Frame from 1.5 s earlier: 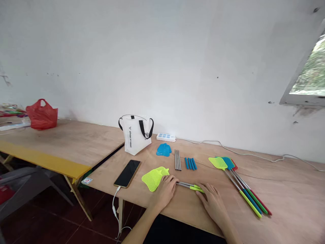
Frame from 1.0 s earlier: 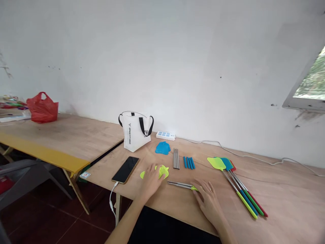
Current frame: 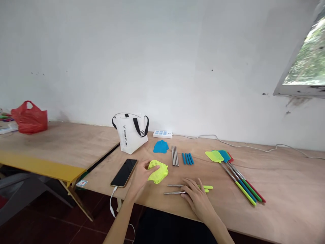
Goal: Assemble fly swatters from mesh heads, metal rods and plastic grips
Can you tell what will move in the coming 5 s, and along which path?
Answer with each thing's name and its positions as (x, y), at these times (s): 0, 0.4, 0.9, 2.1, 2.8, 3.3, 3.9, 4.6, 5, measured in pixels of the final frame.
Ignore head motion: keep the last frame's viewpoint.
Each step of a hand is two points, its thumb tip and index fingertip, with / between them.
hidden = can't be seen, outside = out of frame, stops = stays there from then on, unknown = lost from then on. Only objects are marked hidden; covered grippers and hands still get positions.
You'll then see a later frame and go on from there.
lime green mesh swatter head: (158, 170) (161, 171) (161, 172) (163, 180) (164, 186) (155, 187) stops
lime green mesh swatter head: (160, 176) (160, 176) (160, 176) (160, 176) (160, 176) (160, 176) (151, 169) (152, 169) (163, 174)
telescopic metal rod with lime green grip: (186, 192) (195, 185) (194, 188) (201, 196) (202, 197) (189, 195) (193, 192) stops
telescopic metal rod with lime green grip: (190, 186) (190, 186) (190, 186) (190, 186) (190, 186) (190, 186) (190, 191) (197, 189) (198, 189)
left hand: (160, 166)/(158, 163) (163, 162)/(161, 163) (164, 163)/(163, 164) (169, 170)/(169, 170) (172, 176)/(169, 175) (151, 168)/(150, 166) (147, 170)/(144, 166) (155, 158)/(156, 159) (165, 162)/(165, 165)
right hand: (183, 193)/(181, 192) (193, 186)/(187, 181) (191, 188)/(183, 181) (187, 190)/(185, 191) (186, 191)/(182, 192) (185, 190)/(184, 186) (185, 189)/(186, 191) (196, 188)/(185, 179) (197, 191)/(185, 177)

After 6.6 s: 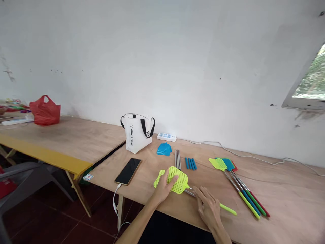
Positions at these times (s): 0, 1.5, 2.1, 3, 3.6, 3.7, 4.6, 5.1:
lime green mesh swatter head: (160, 180) (166, 176) (166, 176) (165, 181) stops
lime green mesh swatter head: (177, 180) (167, 172) stops
telescopic metal rod with lime green grip: (194, 195) (195, 184) (195, 184) stops
telescopic metal rod with lime green grip: (213, 201) (195, 182) stops
left hand: (178, 176)/(176, 175) (164, 173)/(164, 166) (165, 175)/(164, 169) stops
right hand: (198, 194)/(191, 189) (209, 190)/(209, 186) (210, 190)/(205, 187) (209, 190)/(208, 182) (209, 191)/(207, 182) (209, 190)/(207, 184) (206, 190)/(208, 189) (206, 191)/(207, 183)

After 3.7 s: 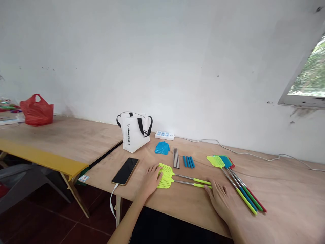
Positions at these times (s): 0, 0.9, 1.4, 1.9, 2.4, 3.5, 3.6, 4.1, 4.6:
lime green mesh swatter head: (166, 171) (166, 171) (166, 171) (166, 171) (166, 171) (166, 171) (166, 171) (154, 171) (155, 177)
telescopic metal rod with lime green grip: (193, 179) (193, 179) (193, 179) (193, 179) (193, 179) (193, 182) (193, 182) (193, 181) (196, 187)
left hand: (161, 173)/(163, 169) (162, 173)/(164, 169) (162, 173)/(164, 170) (162, 173)/(164, 170) (162, 173)/(164, 169) (159, 174)/(163, 168) (159, 174)/(163, 169) (174, 175)/(176, 179) (182, 183)/(178, 187)
right hand: (208, 188)/(205, 182) (205, 188)/(206, 187) (204, 189)/(205, 181) (204, 188)/(204, 181) (204, 188)/(205, 181) (205, 187)/(203, 185) (206, 187)/(202, 187) (208, 187)/(202, 185) (192, 189)/(191, 190)

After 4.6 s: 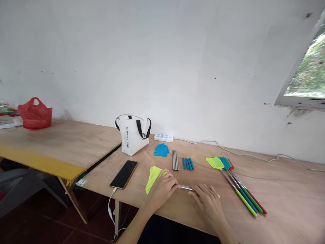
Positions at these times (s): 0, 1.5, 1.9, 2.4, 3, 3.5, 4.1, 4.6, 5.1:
lime green mesh swatter head: (154, 180) (159, 184) (141, 174) (139, 172) (156, 187) (149, 182) (150, 181) (151, 179) (149, 176)
telescopic metal rod with lime green grip: (196, 190) (199, 197) (208, 187) (211, 188) (205, 193) (195, 195) (195, 192) (192, 191) (179, 177)
left hand: (182, 185)/(178, 189) (187, 193)/(181, 196) (163, 176)/(160, 182) (164, 176)/(162, 180) (184, 190)/(179, 195) (179, 190)/(173, 193) (178, 188)/(175, 192) (178, 187)/(176, 191) (169, 179)/(170, 177)
right hand: (191, 192)/(191, 192) (192, 194)/(192, 198) (230, 196)/(226, 193) (230, 193)/(232, 192) (203, 194)/(203, 196) (194, 195)/(186, 195) (199, 195)/(196, 194) (192, 194)/(190, 192) (199, 190)/(195, 186)

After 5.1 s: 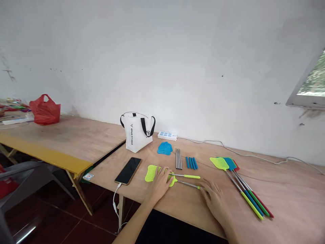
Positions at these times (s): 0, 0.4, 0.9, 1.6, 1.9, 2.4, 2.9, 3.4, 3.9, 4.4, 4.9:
lime green mesh swatter head: (168, 180) (175, 185) (188, 176) (159, 181) (158, 180) (156, 177) (147, 171) (141, 172) (135, 169) (153, 182) (150, 181)
lime green mesh swatter head: (153, 174) (154, 171) (162, 171) stops
telescopic metal rod with lime green grip: (196, 186) (206, 190) (224, 188) (201, 190) (200, 190) (198, 191) (205, 183) (211, 187) (213, 186) (200, 197) (199, 200)
telescopic metal rod with lime green grip: (183, 176) (183, 174) (189, 178) stops
left hand: (172, 177)/(173, 175) (166, 174)/(170, 173) (167, 168)/(170, 164) (182, 185)/(180, 189) (183, 186)/(181, 190) (182, 186)/(180, 190) (172, 177)/(171, 182) (169, 178)/(163, 182) (164, 172)/(161, 179) (187, 193)/(181, 197) (186, 194)/(179, 198)
right hand: (202, 190)/(198, 186) (211, 190)/(208, 191) (228, 189)/(227, 188) (206, 191)/(200, 186) (205, 192)/(199, 188) (200, 193)/(198, 193) (223, 192)/(218, 192) (233, 193)/(234, 191) (235, 194)/(235, 192) (193, 196)/(197, 204) (192, 198)/(196, 206)

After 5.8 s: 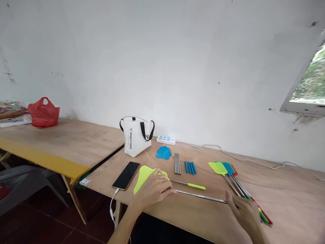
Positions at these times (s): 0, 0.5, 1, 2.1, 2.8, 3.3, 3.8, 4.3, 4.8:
lime green mesh swatter head: (144, 180) (136, 178) (144, 184) (146, 183) (139, 186) (153, 192) (151, 185) (153, 183) (153, 181)
telescopic metal rod with lime green grip: (211, 199) (224, 203) (220, 203) (216, 201) (213, 201) (199, 207) (187, 195) (187, 191) (186, 189)
left hand: (177, 191)/(168, 192) (170, 188)/(161, 191) (182, 193)/(172, 197) (182, 195)/(171, 197) (182, 195)/(169, 199) (191, 207)/(178, 206) (177, 193)/(175, 185) (170, 188)/(175, 183) (168, 185)/(173, 181)
right hand: (225, 195)/(232, 211) (257, 203)/(257, 218) unknown

